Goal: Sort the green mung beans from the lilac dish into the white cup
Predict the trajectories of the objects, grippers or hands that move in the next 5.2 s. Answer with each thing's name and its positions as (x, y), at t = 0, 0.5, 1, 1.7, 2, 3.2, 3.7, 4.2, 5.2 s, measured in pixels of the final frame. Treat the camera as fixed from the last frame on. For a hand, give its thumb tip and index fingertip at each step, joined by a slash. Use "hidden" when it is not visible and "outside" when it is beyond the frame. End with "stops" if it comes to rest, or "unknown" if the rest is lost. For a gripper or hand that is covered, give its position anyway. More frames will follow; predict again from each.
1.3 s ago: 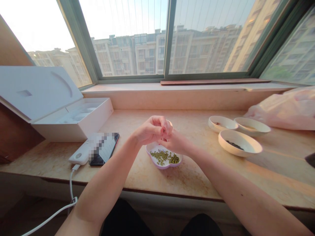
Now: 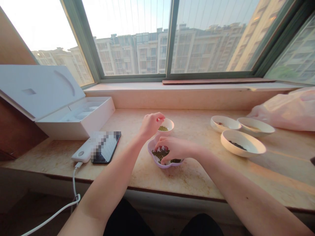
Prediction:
pinch of green mung beans: hidden (160, 156) (159, 150) (175, 130) (181, 130) (174, 124) (171, 124) hidden hidden
pinch of green mung beans: hidden hidden hidden hidden hidden hidden hidden (175, 150) (169, 127)
left hand: (163, 120)/(166, 121) (162, 124)/(163, 125) (162, 122)/(163, 125) (162, 123)/(165, 123) (162, 123)/(164, 123) (171, 152)/(175, 147) unknown
right hand: (162, 164)/(155, 154) (163, 158)/(160, 159) (159, 151)/(160, 153) (175, 132)/(178, 130) (183, 132)/(186, 129) (171, 123)/(165, 119) (168, 124)/(166, 122) (167, 126)/(165, 123) (170, 123)/(168, 122)

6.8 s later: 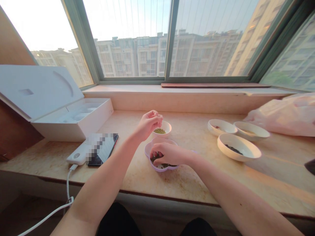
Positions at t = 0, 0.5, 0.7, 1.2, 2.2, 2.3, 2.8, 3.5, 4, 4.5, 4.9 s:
pinch of green mung beans: hidden (154, 159) (153, 152) (156, 145) (179, 132) (180, 132) (182, 135) (168, 125) (169, 125) hidden hidden
pinch of green mung beans: hidden hidden hidden hidden hidden hidden hidden (166, 158) (167, 157) (171, 138) (164, 135)
left hand: (163, 121)/(156, 119) (155, 128)/(157, 128) (154, 127)/(158, 126) (157, 126)/(160, 126) (166, 153)/(168, 151) (167, 157)/(170, 152) (169, 163)/(173, 156) (164, 161)/(167, 160) (165, 161)/(166, 160) (177, 144)/(171, 144) (166, 132)/(161, 132)
right hand: (155, 165)/(153, 161) (156, 163)/(155, 163) (156, 155)/(154, 157) (158, 148)/(154, 147) (178, 131)/(182, 130) (182, 133)/(183, 130) (186, 137)/(187, 132) (164, 125)/(164, 126) (170, 126)/(166, 125) (168, 128)/(166, 126) (165, 134)/(163, 137)

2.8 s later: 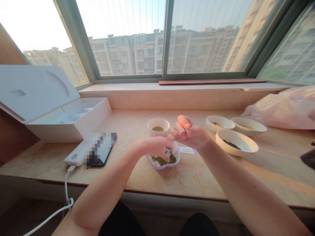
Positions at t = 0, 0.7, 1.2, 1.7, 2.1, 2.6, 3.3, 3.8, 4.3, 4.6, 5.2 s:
pinch of green mung beans: (181, 132) (166, 123) (168, 123) hidden hidden hidden hidden hidden hidden hidden hidden
pinch of green mung beans: hidden (165, 156) (166, 155) (169, 136) (162, 133) (159, 132) (158, 120) (156, 124) hidden hidden hidden
pinch of green mung beans: hidden hidden hidden hidden hidden hidden hidden (154, 156) (153, 153) (154, 144) (163, 131)
left hand: (168, 160)/(172, 154) (163, 159)/(166, 158) (165, 159)/(165, 158) (176, 142)/(169, 142) (164, 130)/(159, 130) (163, 133)/(156, 132) (161, 118)/(160, 121) (156, 124)/(157, 128) (157, 123)/(158, 125) (156, 123)/(158, 124) (159, 126)/(161, 127)
right hand: (184, 134)/(185, 129) (162, 123)/(162, 124) (168, 124)/(165, 122) (166, 126)/(164, 124) (164, 132)/(162, 135) (157, 142)/(158, 143) (159, 165)/(150, 156) (156, 160)/(153, 158) (155, 153)/(155, 156) (154, 145)/(153, 147) (163, 132)/(163, 130)

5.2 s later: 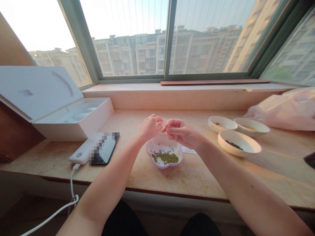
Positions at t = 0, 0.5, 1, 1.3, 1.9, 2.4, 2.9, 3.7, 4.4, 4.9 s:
pinch of green mung beans: (165, 130) (169, 131) (167, 124) (168, 124) hidden hidden hidden hidden hidden hidden
pinch of green mung beans: hidden hidden hidden hidden (168, 156) (169, 151) (173, 144) (164, 126) (165, 126) (161, 121)
left hand: (161, 126)/(163, 127) (164, 128)/(166, 132) (167, 159)/(174, 151) (166, 163)/(176, 153) (166, 157)/(168, 159) (167, 156)/(171, 154) (171, 153)/(175, 149) (165, 132)/(164, 123) (167, 130)/(164, 122) (163, 122)/(163, 122)
right hand: (165, 132)/(166, 130) (170, 130)/(171, 130) (167, 126)/(163, 125) (170, 125)/(163, 124) (166, 126)/(163, 124) (166, 126)/(163, 124) (167, 125)/(164, 124) (165, 130)/(163, 131) (163, 133)/(161, 136) (157, 161)/(152, 151)

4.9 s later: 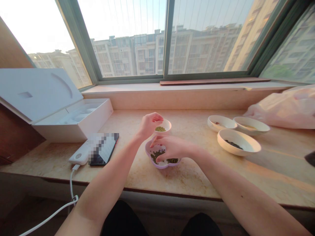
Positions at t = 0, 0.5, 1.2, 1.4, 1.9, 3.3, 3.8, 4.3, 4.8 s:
pinch of green mung beans: hidden hidden (156, 155) (156, 152) (157, 140) (169, 121) (167, 121) (167, 124) hidden
pinch of green mung beans: hidden hidden hidden hidden hidden hidden (168, 157) (169, 155) (175, 144)
left hand: (163, 122)/(163, 122) (159, 126)/(162, 129) (159, 126)/(162, 128) (159, 125)/(161, 127) (159, 125)/(162, 126) (170, 158)/(176, 152) (167, 161)/(171, 158) (167, 158)/(169, 159) (177, 147)/(172, 152)

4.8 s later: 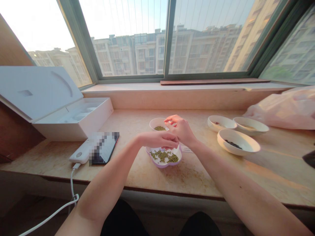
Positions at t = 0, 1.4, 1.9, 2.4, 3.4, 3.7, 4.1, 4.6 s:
pinch of green mung beans: (175, 144) (166, 133) (166, 125) (160, 123) hidden hidden hidden hidden
pinch of green mung beans: hidden hidden hidden (155, 154) (156, 151) (155, 145) (157, 137) (168, 129)
left hand: (177, 147)/(172, 151) (168, 137)/(163, 135) (169, 128)/(165, 124) (159, 124)/(163, 126) (159, 124)/(160, 125) (158, 124)/(161, 124) (160, 126)/(162, 125) (171, 138)/(170, 139)
right hand: (166, 124)/(164, 124) (165, 133)/(162, 133) (157, 160)/(152, 151) (157, 157)/(155, 156) (158, 152)/(156, 152) (157, 147)/(154, 147) (157, 141)/(155, 136) (168, 132)/(166, 120)

